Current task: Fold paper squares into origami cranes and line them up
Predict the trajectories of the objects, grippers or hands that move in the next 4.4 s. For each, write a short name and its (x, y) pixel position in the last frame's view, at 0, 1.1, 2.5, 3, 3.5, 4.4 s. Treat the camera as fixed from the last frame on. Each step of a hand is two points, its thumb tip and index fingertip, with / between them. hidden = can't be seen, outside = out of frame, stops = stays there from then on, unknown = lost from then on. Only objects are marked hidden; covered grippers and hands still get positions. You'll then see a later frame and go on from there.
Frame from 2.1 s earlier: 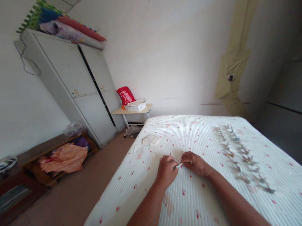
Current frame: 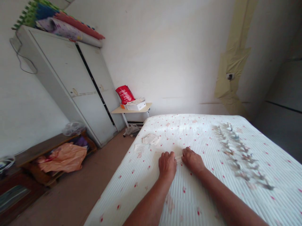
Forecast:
right hand: (185, 156)/(184, 155) (183, 160)/(185, 158) (190, 160)/(181, 158) (187, 160)/(182, 162) stops

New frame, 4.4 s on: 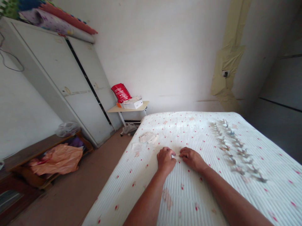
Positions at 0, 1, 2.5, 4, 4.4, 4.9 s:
left hand: (172, 159)/(174, 156) (174, 159)/(174, 156) (173, 160)/(174, 152) (171, 161)/(173, 150) stops

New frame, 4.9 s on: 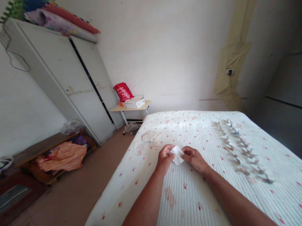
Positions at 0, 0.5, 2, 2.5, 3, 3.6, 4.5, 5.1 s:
left hand: (175, 156)/(174, 148) (173, 155)/(172, 147) (170, 153)/(172, 151) (171, 154)/(174, 151) (173, 162)/(176, 158) (174, 155)/(173, 159) (173, 154)/(172, 155) (174, 155)/(173, 152)
right hand: (181, 156)/(183, 156) (183, 155)/(181, 148) (186, 161)/(179, 153) (183, 159)/(180, 158) (183, 157)/(183, 161) (184, 154)/(185, 158) (185, 154)/(186, 156) (184, 154)/(182, 153)

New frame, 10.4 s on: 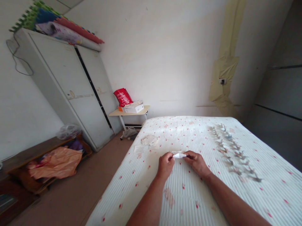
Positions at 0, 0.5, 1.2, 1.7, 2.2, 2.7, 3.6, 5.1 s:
left hand: (172, 159)/(174, 159) (172, 159)/(176, 157) (174, 162)/(178, 160) (175, 161)/(180, 161) (177, 162)/(181, 161) (175, 161)/(181, 158) (176, 162)/(177, 155) (177, 160)/(178, 162)

